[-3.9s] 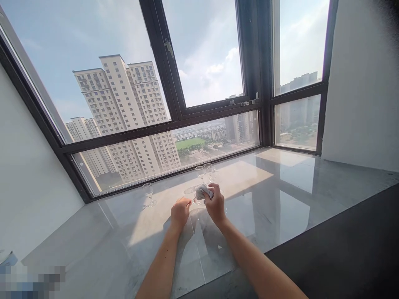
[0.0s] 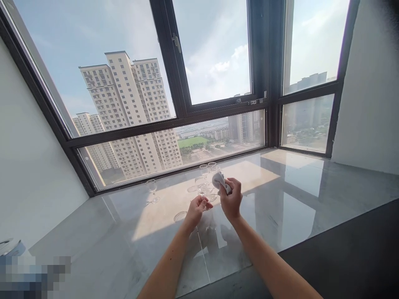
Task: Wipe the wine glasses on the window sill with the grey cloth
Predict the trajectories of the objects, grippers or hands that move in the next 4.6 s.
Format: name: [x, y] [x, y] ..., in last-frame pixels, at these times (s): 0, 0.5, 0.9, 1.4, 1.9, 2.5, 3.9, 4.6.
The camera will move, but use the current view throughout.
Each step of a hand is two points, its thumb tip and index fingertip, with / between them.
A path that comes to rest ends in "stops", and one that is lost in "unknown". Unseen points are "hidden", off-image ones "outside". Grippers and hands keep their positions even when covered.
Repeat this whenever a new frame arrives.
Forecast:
grey cloth: [220, 182] [243, 178] [243, 179] [243, 179] [241, 180] [241, 181] [226, 194] [233, 185]
clear wine glass: [206, 195] [205, 188] [209, 179] stops
clear wine glass: [152, 189] [152, 189] [152, 189] [152, 189] [154, 188] [206, 185] [214, 189] [215, 192]
left hand: [208, 199]/[208, 202] [205, 200]/[206, 203] [209, 188]/[208, 189] [159, 199]/[150, 195] [159, 195]/[157, 193] [213, 194]/[212, 193] [213, 195]/[214, 197] [218, 201]/[217, 203]
right hand: [221, 184]/[227, 180] [245, 178]/[247, 174] [245, 179]/[246, 174] [245, 180]/[246, 175] [242, 181]/[243, 176] [242, 181]/[243, 176] [225, 195]/[224, 191] [234, 182]/[237, 179]

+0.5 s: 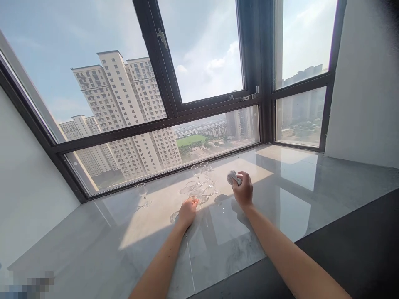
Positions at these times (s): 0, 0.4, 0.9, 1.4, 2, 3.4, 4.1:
grey cloth: [234, 179] [234, 179] [234, 179] [232, 180] [232, 181] [215, 196] [223, 186]
clear wine glass: [195, 190] [200, 180] stops
clear wine glass: [142, 193] [142, 193] [142, 193] [144, 192] [197, 186] [204, 191] [205, 194]
left hand: [196, 202]/[198, 205] [201, 189]/[201, 190] [150, 203]/[140, 199] [150, 199]/[148, 196] [205, 196]/[204, 195] [204, 197]/[205, 199] [208, 203]/[207, 205]
right hand: [236, 178]/[238, 174] [236, 179]/[237, 174] [236, 180]/[237, 175] [233, 182]/[234, 175] [234, 181]/[234, 176] [214, 197]/[213, 193] [223, 183]/[227, 179]

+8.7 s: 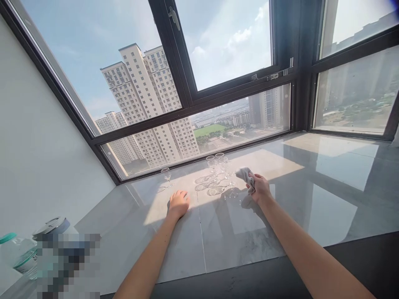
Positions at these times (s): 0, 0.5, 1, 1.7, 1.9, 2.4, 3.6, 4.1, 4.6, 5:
clear wine glass: [213, 169] [214, 172] [203, 178] [179, 174] stops
clear wine glass: [224, 176] [224, 176] [224, 176] [224, 176] [224, 176] [224, 176] [227, 178] [189, 189] [168, 182] [166, 182]
left hand: [188, 197]/[189, 193] [226, 190]/[222, 180] [215, 194]/[210, 188] [191, 184]/[187, 182] [191, 184]/[186, 182] [191, 184]/[184, 182] [244, 190]/[239, 184] [201, 212]/[199, 200] [177, 196]/[174, 192] [177, 194]/[172, 189]

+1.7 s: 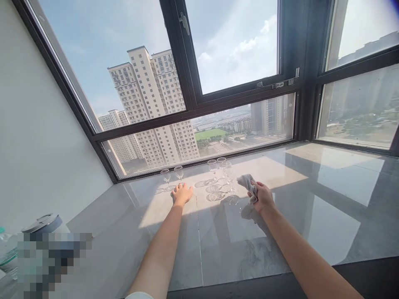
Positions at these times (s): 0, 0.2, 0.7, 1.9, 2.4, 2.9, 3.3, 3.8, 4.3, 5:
clear wine glass: [227, 181] [227, 181] [227, 181] [228, 183] [188, 193] [166, 183] stops
clear wine glass: [225, 171] [225, 171] [225, 171] [225, 171] [225, 171] [225, 171] [225, 171] [225, 172] [224, 173] [188, 189]
left hand: [190, 187]/[186, 184] [190, 187]/[185, 185] [190, 187]/[183, 184] [246, 197]/[241, 190] [200, 217]/[198, 204] [175, 199]/[173, 194] [175, 197]/[171, 191] [235, 195]/[229, 182] [239, 192]/[233, 184] [199, 209]/[194, 201]

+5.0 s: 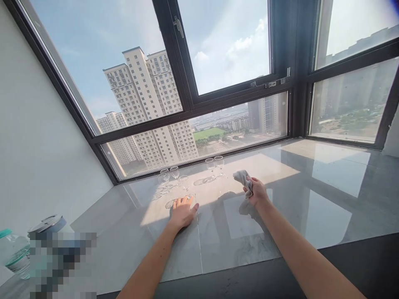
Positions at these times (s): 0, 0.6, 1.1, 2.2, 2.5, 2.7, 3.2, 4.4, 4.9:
clear wine glass: [187, 187] [177, 181] stops
clear wine glass: [210, 165] [210, 165] [210, 165] [211, 166] [211, 169] [204, 183] [166, 189] stops
clear wine glass: [219, 164] [219, 164] [219, 164] [219, 164] [219, 164] [219, 164] [219, 164] [219, 165] [205, 181]
left hand: [198, 205]/[194, 199] [188, 192]/[183, 189] [188, 192]/[183, 189] [222, 182]/[216, 175] [221, 184]/[217, 179] [217, 202]/[212, 193] [179, 202]/[174, 197] [230, 180]/[225, 173] [219, 202]/[214, 192]

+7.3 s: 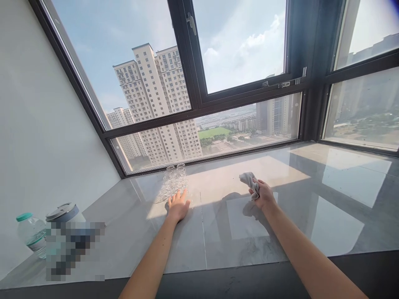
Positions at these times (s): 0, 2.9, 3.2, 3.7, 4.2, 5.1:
grey cloth: [250, 182] [281, 229] [281, 229] [269, 217] [256, 202] [255, 199]
black smartphone: [76, 252] hidden [88, 246] [96, 245] stops
right hand: [252, 178]/[257, 182] outside [214, 245]/[213, 246] [268, 220]/[264, 207] [257, 200]/[255, 189] [257, 200]/[255, 188]

